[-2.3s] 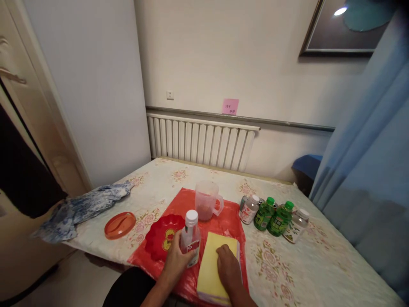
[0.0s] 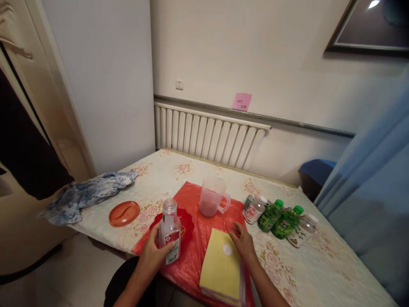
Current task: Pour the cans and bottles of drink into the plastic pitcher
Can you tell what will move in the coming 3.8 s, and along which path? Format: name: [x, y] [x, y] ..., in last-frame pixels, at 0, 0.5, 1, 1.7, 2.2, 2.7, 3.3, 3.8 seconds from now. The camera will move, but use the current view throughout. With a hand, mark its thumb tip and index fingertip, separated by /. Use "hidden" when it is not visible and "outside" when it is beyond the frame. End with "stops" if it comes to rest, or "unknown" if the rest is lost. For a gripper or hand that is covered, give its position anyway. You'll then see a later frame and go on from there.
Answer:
clear bottle with red and white label: [170, 234] [169, 218] [177, 209] [179, 213] stops
translucent plastic pitcher: [212, 197] [212, 197] [210, 197] [214, 186] [207, 191] [206, 192] [205, 190] [204, 189]
left hand: [173, 240]/[165, 222] [172, 222]/[165, 210] [179, 214]/[177, 200] [178, 220]/[183, 204] [176, 222]/[182, 207] stops
right hand: [231, 231]/[232, 224] [223, 200]/[224, 200] [222, 194]/[223, 200] [224, 178]/[227, 182] [209, 179]/[219, 183] [204, 177]/[213, 181] [200, 178]/[209, 180] [199, 178]/[207, 179]

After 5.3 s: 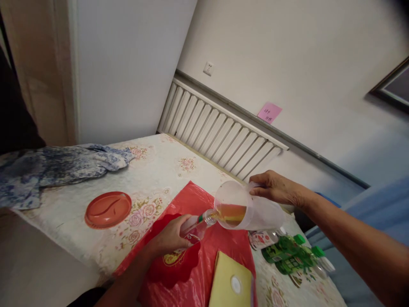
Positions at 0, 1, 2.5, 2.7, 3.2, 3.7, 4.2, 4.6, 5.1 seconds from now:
clear bottle with red and white label: [196, 229] [195, 229] [193, 227] [193, 225] [191, 224] [194, 231] [198, 239] [226, 289] outside
white bottle cap: [235, 284] [235, 284] [235, 284] [235, 284] [235, 284] [235, 284] [238, 282] [259, 290] outside
translucent plastic pitcher: [246, 209] [246, 208] [230, 212] [229, 212] [225, 220] [222, 222] [227, 224] stops
left hand: [190, 244]/[196, 223] [189, 244]/[195, 222] [189, 241]/[196, 218] [190, 239]/[195, 216] [190, 237]/[193, 215] unknown
right hand: [249, 193]/[262, 195] [247, 192]/[257, 195] [252, 208]/[253, 216] [250, 214]/[251, 223] [248, 224]/[248, 232] [246, 235]/[245, 230] [239, 290]/[239, 274] [261, 296]/[256, 280] outside

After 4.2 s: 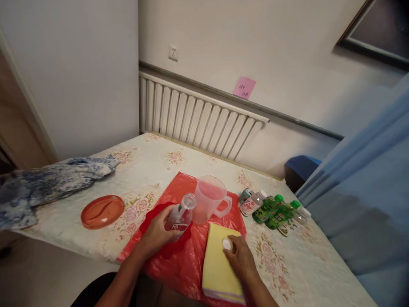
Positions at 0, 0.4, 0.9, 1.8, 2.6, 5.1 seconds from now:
clear bottle with red and white label: [180, 218] [205, 249] [230, 273] [246, 288] [258, 280] [313, 228]
white bottle cap: [227, 244] [239, 245] [285, 263] [312, 288] [282, 257] [332, 216]
left hand: [180, 231]/[180, 208] [207, 269]/[205, 233] [229, 296]/[230, 252] outside/[246, 267] outside/[256, 260] [233, 257]/[231, 246]
right hand: [228, 249]/[228, 238] [238, 248]/[234, 238] [274, 265]/[263, 245] [287, 274]/[272, 265] [266, 297]/[256, 259] [310, 226]/[314, 224]

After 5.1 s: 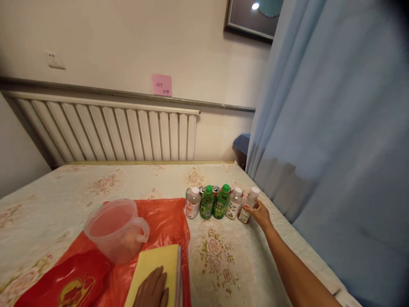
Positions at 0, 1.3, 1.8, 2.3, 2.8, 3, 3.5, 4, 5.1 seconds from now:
clear bottle with red and white label: [248, 207] [245, 215] stops
left hand: [166, 291]/[166, 276] [163, 291]/[166, 277] [160, 294]/[166, 278] [162, 297]/[167, 279] [167, 299]/[170, 278] [157, 306]/[160, 283] outside outside outside
right hand: [245, 206]/[250, 202] [246, 263]/[242, 259] [239, 291]/[234, 284] [237, 297]/[233, 290] [237, 300]/[234, 292] [237, 301]/[235, 293] [191, 287]/[193, 272] [146, 303]/[150, 274] [155, 293]/[156, 270]

